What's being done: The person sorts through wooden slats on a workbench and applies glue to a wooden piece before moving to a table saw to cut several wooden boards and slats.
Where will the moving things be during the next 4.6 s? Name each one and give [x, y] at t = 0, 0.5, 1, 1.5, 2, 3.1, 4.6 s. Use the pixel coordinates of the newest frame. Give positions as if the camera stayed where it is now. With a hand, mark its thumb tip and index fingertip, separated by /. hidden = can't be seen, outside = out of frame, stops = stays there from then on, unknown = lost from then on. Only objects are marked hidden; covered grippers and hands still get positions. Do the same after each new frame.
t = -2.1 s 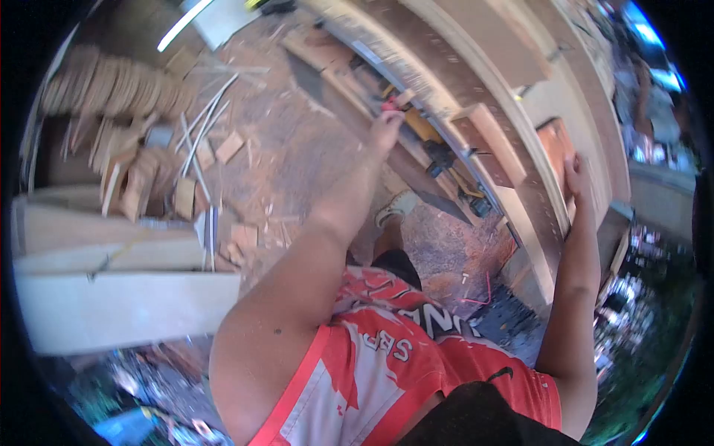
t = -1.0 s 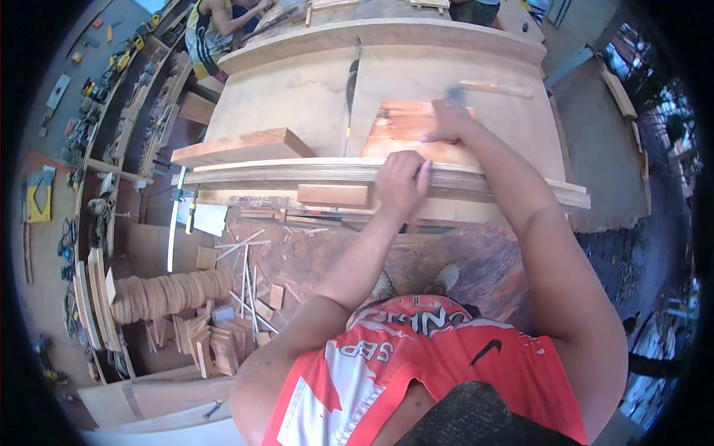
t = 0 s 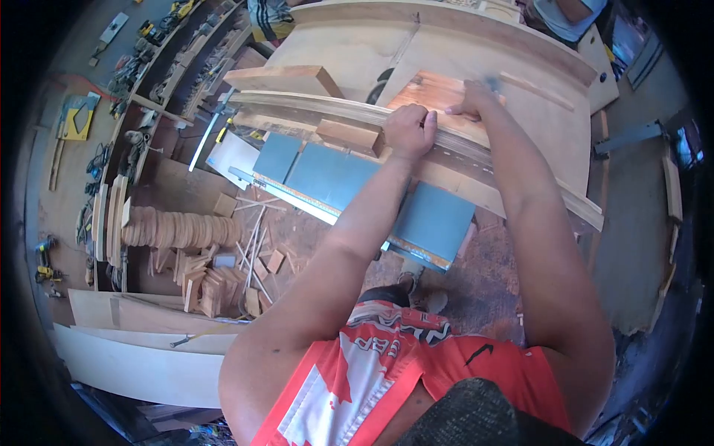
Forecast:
plywood crosscut sled: [386, 76] [388, 78] [385, 95] [376, 93] stops
orange wooden board: [441, 103] [435, 95] [442, 105] [431, 113] [453, 106] [481, 89] [481, 89]
left hand: [433, 109]/[425, 115] [438, 105]/[430, 113] [434, 124]/[426, 123] [311, 175]/[326, 169] [343, 212]/[344, 209] [413, 156]/[413, 147] [401, 109]/[400, 105]
right hand: [448, 111]/[468, 82] [451, 109]/[467, 79] [456, 113]/[464, 80] [449, 123]/[462, 88] [467, 86]/[480, 88] [336, 126]/[345, 126] [498, 107]/[500, 107]

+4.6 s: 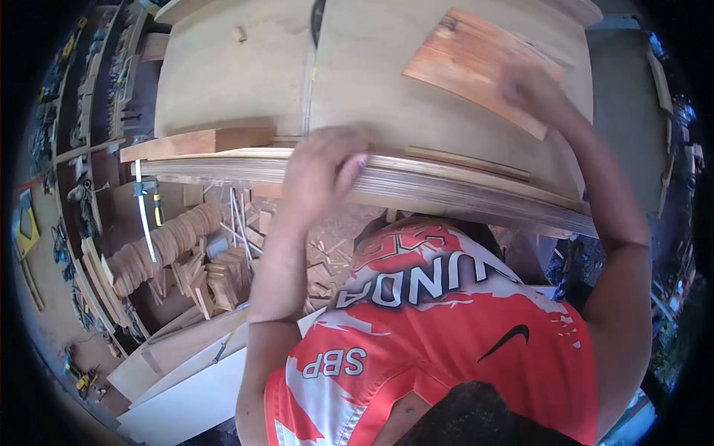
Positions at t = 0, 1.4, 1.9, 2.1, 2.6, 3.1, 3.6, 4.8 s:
plywood crosscut sled: [315, 78] [315, 78] [315, 78] [315, 78] [315, 78] [315, 78] [327, 59] [318, 57]
orange wooden board: [480, 69] [418, 83] [397, 99] [407, 80] [411, 83] [407, 82] [414, 85] [412, 63]
left hand: [364, 154]/[361, 137] [349, 188]/[332, 159] [339, 185]/[326, 168] [299, 197]/[299, 196] [280, 140]/[288, 136] [317, 177]/[320, 177] [418, 133]/[404, 140] [422, 130]/[404, 123]
right hand: [502, 88]/[503, 83] [416, 68]/[441, 36] [398, 84]/[409, 42] [411, 81]/[414, 42] [416, 80]/[427, 41] [417, 84]/[428, 35] [422, 87]/[432, 36] [428, 73]/[436, 29]

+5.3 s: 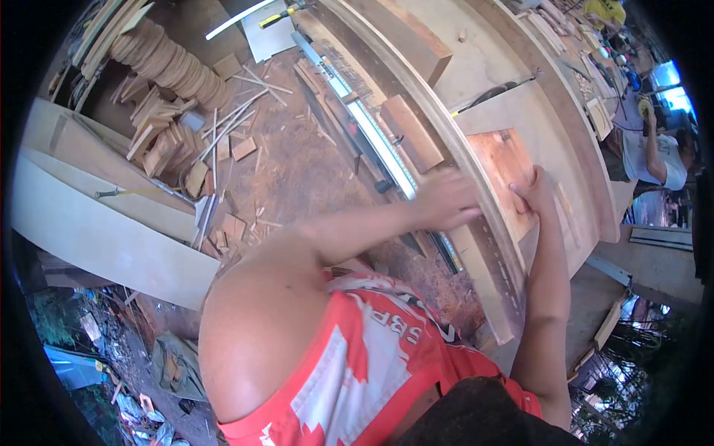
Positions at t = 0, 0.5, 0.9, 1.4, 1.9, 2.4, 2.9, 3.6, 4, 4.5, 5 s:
orange wooden board: [504, 176] [500, 179] [538, 196] [552, 189] [552, 189] [552, 189] [552, 189] [552, 189] [535, 189] [505, 162] [498, 167]
short wooden slat: [451, 133] [451, 133] [451, 133] [451, 133] [451, 133] [451, 133] [464, 117] [456, 117] [456, 117] [456, 117] hidden
small wooden offcut: hidden hidden hidden [445, 103] [440, 94] [444, 28] stops
left hand: [466, 202]/[462, 193] [336, 116]/[349, 122] [463, 214]/[462, 197] [484, 216]/[497, 184] [485, 215]/[493, 185] [462, 185]/[468, 172] [457, 192]/[464, 180] [453, 193]/[462, 182] [453, 193]/[462, 182] [454, 193]/[461, 182] [448, 180]/[446, 174]
right hand: [510, 182]/[531, 163] [522, 162]/[532, 167] [552, 187]/[558, 192] [472, 128]/[472, 131] [441, 85]/[446, 89] [480, 175]/[476, 173] [468, 154]/[466, 152] [500, 173]/[500, 173] [541, 194]/[561, 189] [509, 168]/[532, 158] [508, 167]/[529, 158]

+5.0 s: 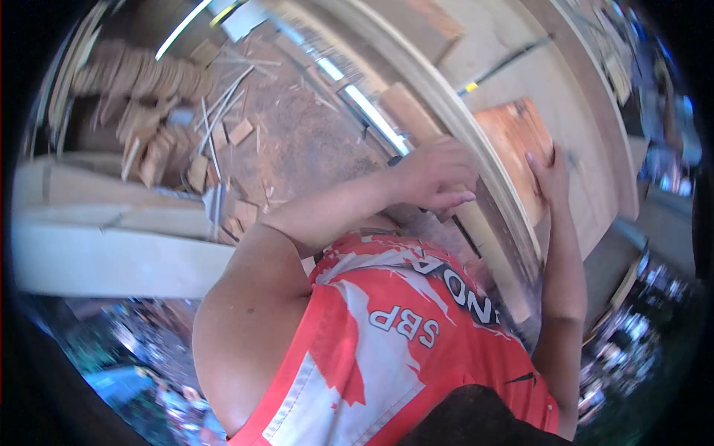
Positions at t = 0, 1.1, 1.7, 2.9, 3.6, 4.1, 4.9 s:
plywood crosscut sled: [474, 86] [474, 86] [496, 78] [482, 83] stops
orange wooden board: [519, 154] [518, 154] [531, 164] [523, 143] [518, 162] [552, 183] [554, 191]
left hand: [465, 198]/[463, 188] [356, 95]/[361, 93] [526, 198]/[519, 195] [530, 197]/[516, 185] [344, 99]/[358, 97] [416, 228]/[413, 224] [492, 236]/[489, 215]
right hand: [529, 152]/[553, 140] [523, 153]/[552, 142] [526, 164]/[555, 147] [531, 157]/[556, 143] [534, 157]/[553, 147] [569, 170]/[576, 172] [457, 134]/[457, 135]

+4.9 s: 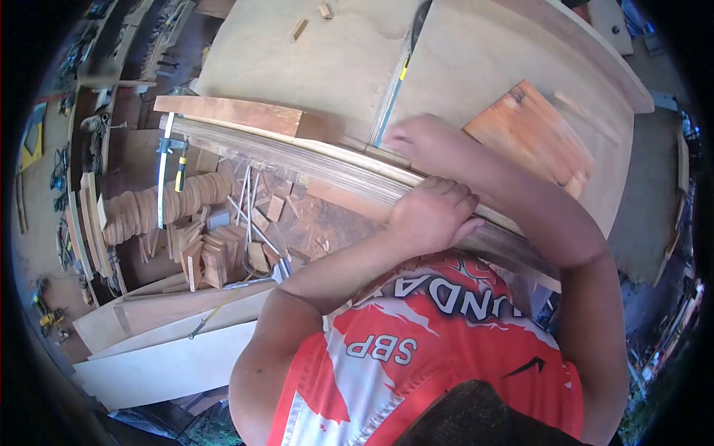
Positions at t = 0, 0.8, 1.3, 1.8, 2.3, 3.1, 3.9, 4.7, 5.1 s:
orange wooden board: [531, 136] [531, 136] [531, 136] [531, 136] [531, 136] [561, 155] [541, 158] [530, 147] [530, 147]
short wooden slat: [390, 156] [390, 156] [365, 147] [369, 145] [362, 144] [362, 144] hidden hidden hidden
left hand: [479, 221]/[468, 201] [474, 226]/[469, 203] [478, 223]/[471, 205] [477, 222]/[470, 204] [477, 223]/[473, 205] [436, 185]/[424, 158] [418, 184]/[405, 153] [179, 94]/[173, 82] [168, 94]/[167, 78]
right hand: [394, 145]/[399, 142] [338, 67]/[358, 67] [368, 141]/[369, 141] [394, 153]/[387, 151] [467, 179]/[466, 176] [509, 129]/[514, 105] [545, 154]/[566, 120] unknown

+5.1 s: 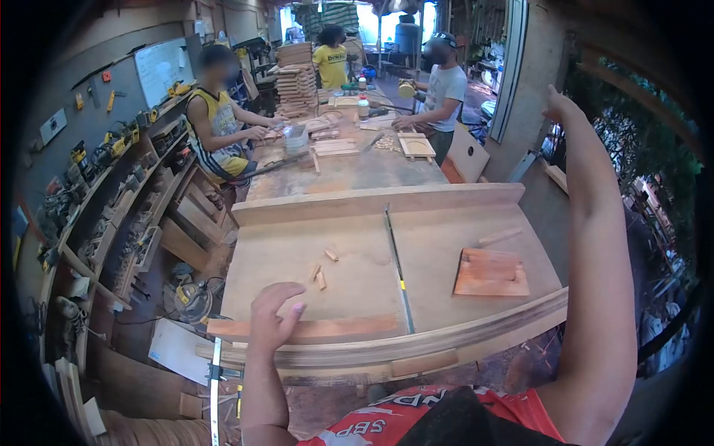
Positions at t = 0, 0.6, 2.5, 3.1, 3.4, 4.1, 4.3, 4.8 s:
orange wooden board: [491, 273] [491, 273] [491, 273] [491, 273] [489, 270] [468, 287] [454, 294] [451, 298]
left hand: [304, 302]/[302, 289] [463, 404]/[465, 377] [285, 287]/[278, 273] [306, 299]/[296, 287] [302, 298]/[294, 287] [426, 309]/[424, 304] [423, 319]/[417, 322] [433, 321]/[425, 325]
right hand: [537, 109]/[545, 90] [281, 312]/[289, 312] [395, 194]/[393, 196] [423, 232]/[411, 234] [486, 255]/[489, 243] [490, 273]/[487, 253] [475, 280]/[471, 257] [471, 284]/[465, 261]

